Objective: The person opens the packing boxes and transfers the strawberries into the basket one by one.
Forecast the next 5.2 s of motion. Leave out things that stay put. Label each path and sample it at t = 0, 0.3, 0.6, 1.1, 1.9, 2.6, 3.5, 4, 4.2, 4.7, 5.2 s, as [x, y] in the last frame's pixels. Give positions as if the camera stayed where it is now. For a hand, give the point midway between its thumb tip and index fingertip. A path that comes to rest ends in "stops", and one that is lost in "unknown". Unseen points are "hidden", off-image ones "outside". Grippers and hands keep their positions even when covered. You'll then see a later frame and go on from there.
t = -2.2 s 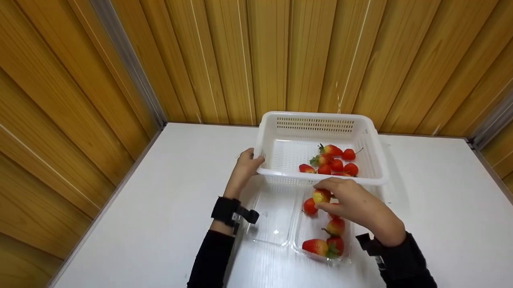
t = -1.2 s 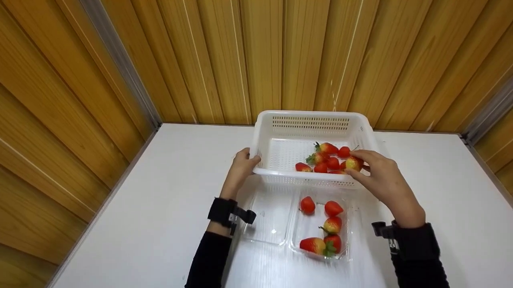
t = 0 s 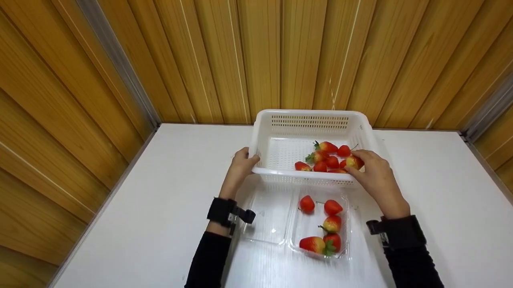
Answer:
small yellow-red strawberry: [354, 162] [337, 166] [324, 169] stops
leafy red-yellow strawberry: [332, 223] [332, 223] [332, 223] [332, 223] [328, 227] [326, 227] [323, 225] [333, 212] [335, 209] [336, 199] [338, 193]
right hand: [353, 163] [352, 164] [353, 164] [335, 185] [329, 233] [330, 237] [323, 235] [334, 220] [335, 217] [338, 207] [340, 199]

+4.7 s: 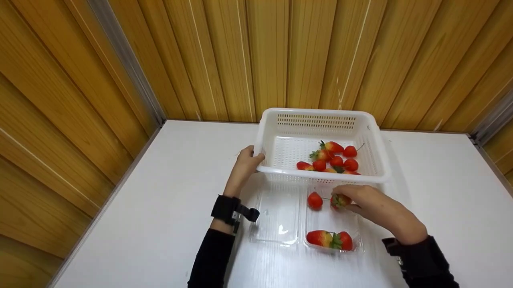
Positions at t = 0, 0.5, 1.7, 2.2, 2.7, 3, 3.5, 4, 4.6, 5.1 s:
leafy red-yellow strawberry: [341, 200] [343, 194] [373, 165] [371, 161] [367, 159] [366, 161] [356, 171] stops
right hand: [343, 208] [345, 200] [377, 171] [373, 166] [369, 162] [368, 164] [368, 163] [357, 173] [328, 233] [321, 244]

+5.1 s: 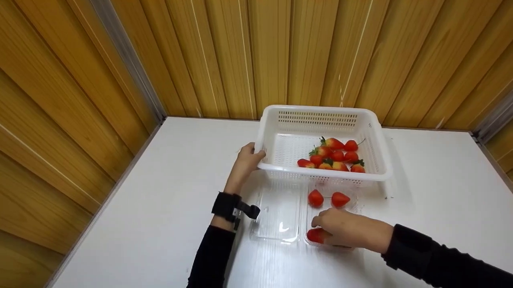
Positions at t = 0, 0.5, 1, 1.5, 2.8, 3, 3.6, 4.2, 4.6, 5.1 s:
large long leafy strawberry: [318, 235] [318, 233] [318, 229] [322, 224] [325, 192] [331, 181] [349, 157] [363, 146] [365, 148] [363, 154]
right hand: [322, 241] [322, 241] [323, 237] [323, 232] [329, 198] [334, 188] [352, 163] [364, 149] [366, 152] [363, 156]

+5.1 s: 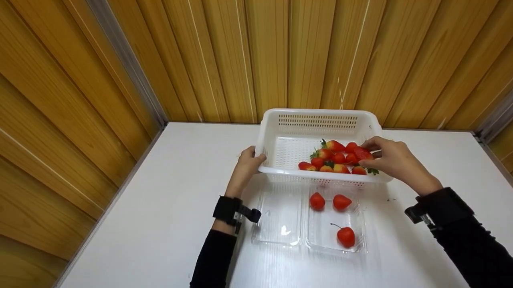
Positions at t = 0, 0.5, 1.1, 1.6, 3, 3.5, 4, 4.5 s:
large long leafy strawberry: [364, 156] [365, 158] [354, 169] stops
red thin-stemmed strawberry: [345, 237] [345, 237] [345, 237] [345, 237] [333, 233] [330, 231] [329, 221] [335, 201]
right hand: [364, 158] [365, 161] [368, 167] [344, 220] [338, 242] [334, 241] [329, 230] [333, 209]

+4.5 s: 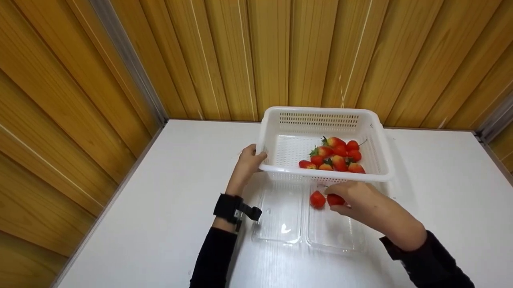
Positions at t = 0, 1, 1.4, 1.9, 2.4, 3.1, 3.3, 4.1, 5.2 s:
red thin-stemmed strawberry: [336, 199] [362, 165] [367, 158] [368, 159] [360, 171] stops
red thin-stemmed strawberry: [342, 200] [342, 200] [342, 200] [342, 200] [342, 200] [342, 200] [340, 201] [337, 208] [337, 211]
right hand: [334, 208] [359, 169] [363, 164] [365, 166] [363, 167] [339, 203] [341, 209] [336, 213] [339, 218]

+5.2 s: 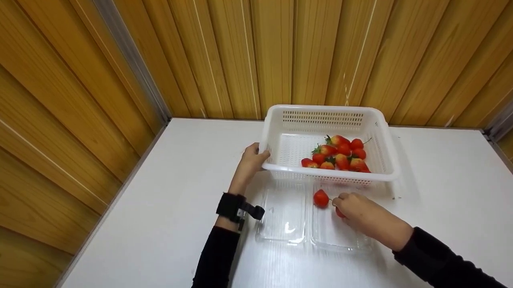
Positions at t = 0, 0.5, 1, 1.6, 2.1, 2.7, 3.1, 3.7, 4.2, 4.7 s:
red thin-stemmed strawberry: [341, 210] [345, 204] [354, 195] [377, 168] [387, 147] [373, 151] [371, 148] [358, 153] stops
right hand: [343, 218] [347, 211] [357, 201] [377, 177] [388, 157] [374, 158] [373, 156] [372, 156] [349, 175] [330, 208]

